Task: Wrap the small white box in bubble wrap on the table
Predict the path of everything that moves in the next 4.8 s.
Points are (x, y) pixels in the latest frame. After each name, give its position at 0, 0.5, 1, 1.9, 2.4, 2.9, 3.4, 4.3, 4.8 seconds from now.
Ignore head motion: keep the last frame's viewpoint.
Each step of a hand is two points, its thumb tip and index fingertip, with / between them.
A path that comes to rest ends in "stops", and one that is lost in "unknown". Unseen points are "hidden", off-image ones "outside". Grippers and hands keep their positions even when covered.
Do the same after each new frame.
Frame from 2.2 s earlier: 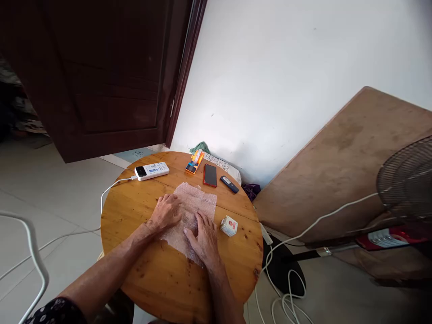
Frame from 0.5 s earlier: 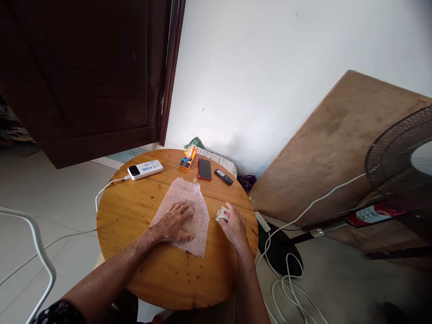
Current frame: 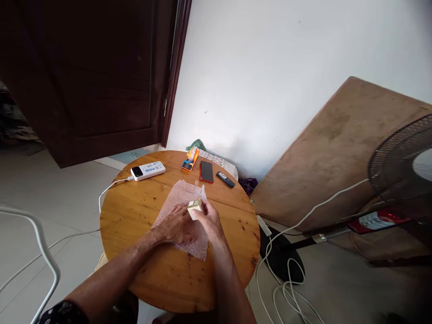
pinkish bubble wrap sheet: (184, 218) (189, 218) (188, 216) (188, 216) (191, 207) (191, 202) stops
left hand: (191, 238)/(199, 212) (174, 208)/(182, 206) (175, 208)/(182, 206) (174, 206)/(182, 204) (185, 203)/(186, 202) (186, 204)/(186, 205) (186, 205)/(187, 206) (186, 206)/(186, 208) (185, 207)/(185, 203)
right hand: (194, 210)/(195, 202) (198, 219)/(199, 202) (193, 221)/(192, 202) (189, 245)/(185, 230) (197, 230)/(193, 235) (201, 206)/(197, 208) (202, 207)/(199, 212) (199, 208)/(194, 210) (189, 217)/(189, 211)

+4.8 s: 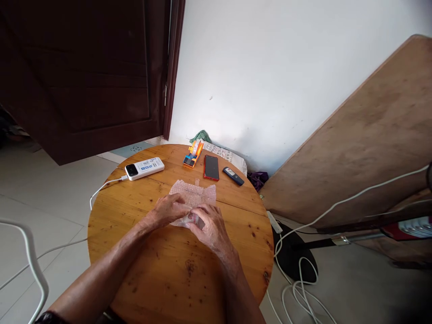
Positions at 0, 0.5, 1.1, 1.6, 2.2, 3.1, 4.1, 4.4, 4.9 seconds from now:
pinkish bubble wrap sheet: (192, 202) (189, 203) (190, 203) (197, 202) (200, 207) (199, 205) (195, 202) (195, 205) (195, 206)
left hand: (184, 211)/(184, 206) (171, 206)/(168, 197) (176, 210)/(175, 209) (186, 217)/(192, 215) (188, 216)/(192, 211) (189, 217)/(196, 212) (189, 216)/(193, 204) (188, 219)/(196, 207) (188, 220)/(197, 202)
right hand: (189, 223)/(189, 215) (190, 222)/(185, 210) (188, 223)/(185, 212) (188, 222)/(186, 213) (208, 216)/(204, 207) (207, 217)/(213, 201) (195, 227)/(194, 203) (210, 213)/(203, 202) (205, 199)/(198, 202)

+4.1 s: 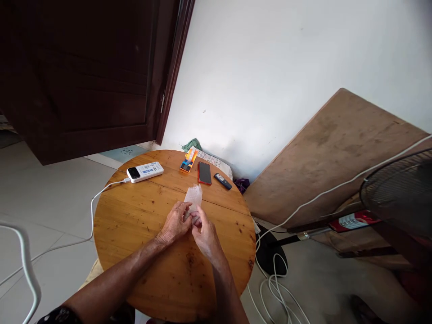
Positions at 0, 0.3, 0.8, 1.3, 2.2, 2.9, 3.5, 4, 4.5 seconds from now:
pinkish bubble wrap sheet: (193, 203) (193, 205) (193, 207) (194, 205) (194, 207) (194, 206) (195, 204) (192, 217) (189, 224)
left hand: (189, 215)/(192, 204) (187, 218)/(194, 208) (187, 219)/(195, 203) (188, 219)/(198, 212) (188, 221)/(200, 206) (187, 222)/(198, 215) (187, 219)/(194, 211) (189, 219)/(193, 208) (189, 225)/(192, 217)
right hand: (194, 225)/(193, 204) (207, 212)/(200, 203) (202, 200)/(196, 203) (206, 199)/(201, 194) (199, 197)/(197, 202) (198, 197)/(198, 195) (200, 198)/(201, 199) (199, 220)/(194, 220) (194, 232)/(189, 230)

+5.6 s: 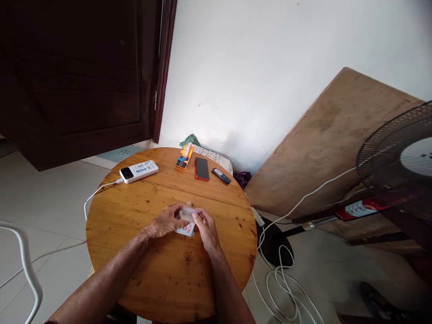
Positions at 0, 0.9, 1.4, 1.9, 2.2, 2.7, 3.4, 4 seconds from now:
small white box with red logo: (186, 226) (186, 227) (185, 225) (183, 223) (181, 223) (180, 222) (185, 217) (184, 215)
left hand: (189, 222)/(190, 213) (187, 223)/(191, 209) (187, 221)/(191, 208) (185, 215)/(186, 211) (181, 215)/(185, 213) (180, 211)/(184, 212) (180, 208)/(182, 203) (175, 201)/(175, 198)
right hand: (193, 213)/(190, 215) (190, 205)/(189, 211) (192, 202)/(191, 208) (189, 213)/(184, 215) (190, 214)/(183, 215) (186, 228)/(182, 215) (190, 224)/(184, 212) (207, 200)/(205, 195)

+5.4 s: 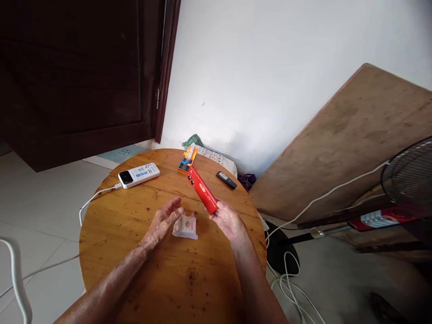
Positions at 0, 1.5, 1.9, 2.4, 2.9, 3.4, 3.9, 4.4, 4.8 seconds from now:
smartphone in red case: (203, 191) (177, 209) (179, 210) (180, 212) (197, 204) (206, 182) (203, 180) stops
left hand: (182, 209)/(181, 200) (164, 193)/(185, 201) (164, 194)/(187, 203) (165, 196)/(188, 205) (167, 196)/(188, 200) (170, 202)/(173, 200) (180, 215)/(178, 204) (185, 225)/(181, 213) (186, 224)/(182, 217)
right hand: (218, 200)/(211, 198) (194, 222)/(194, 207) (196, 238)/(186, 231) (191, 243)/(182, 236) (209, 230)/(205, 226) (212, 191)/(214, 193) (201, 200)/(200, 204) (189, 205)/(190, 209) (193, 209)/(193, 212)

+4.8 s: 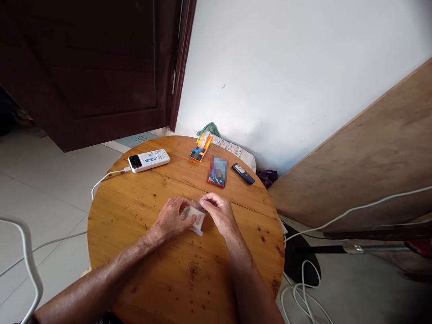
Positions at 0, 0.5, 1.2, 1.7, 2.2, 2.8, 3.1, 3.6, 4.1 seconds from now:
left hand: (193, 216)/(189, 208) (190, 216)/(191, 210) (190, 214)/(190, 210) (189, 211)/(190, 208) (184, 200)/(186, 201) (179, 200)/(183, 196) (179, 199)/(183, 195) (177, 196)/(181, 193) (176, 196)/(182, 192)
right hand: (201, 201)/(201, 204) (201, 216)/(194, 221) (205, 212)/(200, 216) (212, 220)/(206, 219) (213, 229)/(211, 222) stops

